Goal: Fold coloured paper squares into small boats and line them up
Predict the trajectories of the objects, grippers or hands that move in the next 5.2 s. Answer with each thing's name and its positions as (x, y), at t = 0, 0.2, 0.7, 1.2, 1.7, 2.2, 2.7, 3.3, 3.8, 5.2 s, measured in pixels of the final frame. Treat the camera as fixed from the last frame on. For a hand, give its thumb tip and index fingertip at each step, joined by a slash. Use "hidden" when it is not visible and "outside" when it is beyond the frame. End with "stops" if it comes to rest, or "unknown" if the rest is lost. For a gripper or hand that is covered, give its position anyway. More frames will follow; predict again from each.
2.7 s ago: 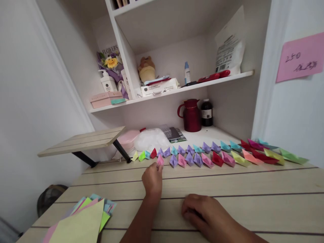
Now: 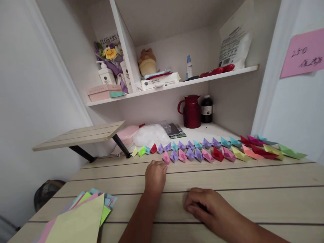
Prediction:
left hand: (165, 168)/(169, 169) (165, 168)/(169, 168) (169, 169)/(173, 168) (165, 167)/(165, 166) (164, 166)/(163, 160) (165, 166)/(163, 159) (165, 179)/(160, 169) (170, 240)/(159, 208) outside outside/(68, 236)
right hand: (192, 208)/(191, 217) (191, 207)/(191, 216) (191, 208)/(191, 216) (191, 207)/(191, 216) (190, 207)/(191, 216) (190, 208)/(192, 216) (188, 206)/(188, 212) (192, 240)/(182, 228) outside/(185, 242) (196, 240)/(189, 234)

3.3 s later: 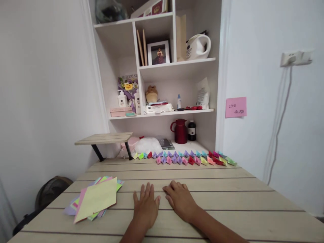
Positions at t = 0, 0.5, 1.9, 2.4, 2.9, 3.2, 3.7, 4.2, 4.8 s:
left hand: (157, 198)/(153, 187) (163, 239)/(157, 213) (110, 208)/(104, 190) (112, 209)/(105, 194) (110, 207)/(104, 196) (111, 208)/(107, 197) (108, 205)/(107, 198) (111, 207)/(109, 198) (107, 203)/(108, 201)
right hand: (168, 196)/(164, 193) (169, 201)/(165, 199) (171, 198)/(168, 198) stops

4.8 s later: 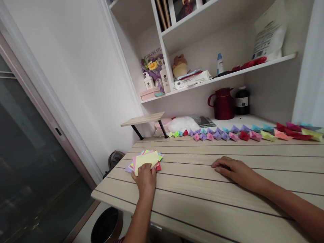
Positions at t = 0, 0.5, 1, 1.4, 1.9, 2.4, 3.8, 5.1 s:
pale yellow paper square: (147, 161) (161, 166) (214, 166) (219, 162) (214, 160) (210, 156) (216, 162) (219, 165)
left hand: (153, 167)/(153, 166) (155, 170)/(163, 173) (200, 160)/(198, 158) (212, 161)/(207, 155) (205, 157)/(202, 155) (201, 155)/(199, 153) (210, 162)/(201, 152) (204, 158)/(199, 155)
right hand: (217, 168)/(213, 169) (217, 168)/(210, 160) (224, 166)/(218, 144) (227, 157)/(219, 152) (230, 151)/(220, 149) (222, 169)/(214, 142) (226, 161)/(223, 150) (229, 167)/(226, 160)

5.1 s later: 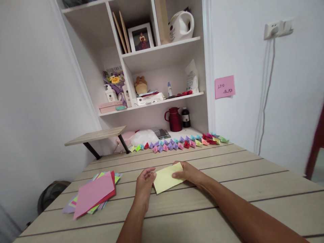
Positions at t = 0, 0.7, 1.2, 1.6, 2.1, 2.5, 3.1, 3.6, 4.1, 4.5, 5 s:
pale yellow paper square: (168, 178) (165, 177) (168, 178) (168, 169) (165, 173) (162, 169) (161, 174) (164, 177) (162, 166) (158, 168) (157, 169)
left hand: (157, 173)/(155, 170) (156, 173)/(152, 168) (156, 173)/(152, 167) (152, 170)/(148, 166) (157, 174)/(153, 167) (155, 172)/(152, 168) (158, 174)/(155, 169) (161, 176)/(157, 171) (162, 174)/(162, 172) (164, 177)/(163, 175) (163, 176)/(161, 178)
right hand: (174, 178)/(173, 171) (173, 176)/(174, 172) (173, 176)/(175, 172) (174, 168)/(177, 165) (171, 171)/(172, 167) (176, 166)/(172, 151) (171, 174)/(169, 170) (172, 180)/(172, 172) (169, 171)/(176, 170) (166, 175)/(173, 172) (167, 171)/(168, 168)

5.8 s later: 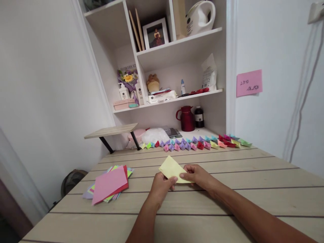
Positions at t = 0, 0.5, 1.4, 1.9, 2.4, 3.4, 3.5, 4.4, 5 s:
pale yellow paper square: (173, 170) (182, 168) (173, 170) (172, 166) (174, 166) (176, 169) (175, 169) (179, 171) (178, 173)
left hand: (178, 178)/(176, 180) (167, 173)/(166, 164) (172, 170)/(172, 172) (171, 170)/(173, 172) (178, 174)/(176, 171) (181, 178)/(181, 177) (181, 179)/(180, 175) (174, 171)/(173, 174) (174, 171)/(168, 164)
right hand: (179, 176)/(187, 178) (183, 166)/(187, 171) (179, 179)/(171, 162) (181, 171)/(185, 172) (182, 171)/(187, 168) (179, 176)/(176, 164) (179, 175)/(179, 175) (181, 174)/(179, 175) (179, 177)/(176, 175)

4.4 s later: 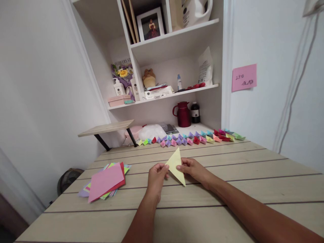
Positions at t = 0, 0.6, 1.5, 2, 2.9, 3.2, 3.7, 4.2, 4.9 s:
pale yellow paper square: (176, 166) (175, 168) (168, 166) (168, 168) (169, 172) (170, 170) (170, 170) (172, 171) (180, 179)
left hand: (170, 166)/(169, 169) (170, 166)/(165, 159) (164, 163)/(165, 168) (164, 164)/(166, 169) (164, 165)/(163, 175) (162, 162)/(163, 173) (163, 163)/(163, 174) (167, 164)/(165, 173) (171, 167)/(171, 161)
right hand: (177, 169)/(176, 170) (175, 171)/(172, 170) (179, 160)/(174, 154) (179, 163)/(172, 155) (177, 170)/(170, 155) (176, 175)/(170, 157) (176, 173)/(171, 156) (175, 171)/(171, 155) (181, 173)/(180, 168)

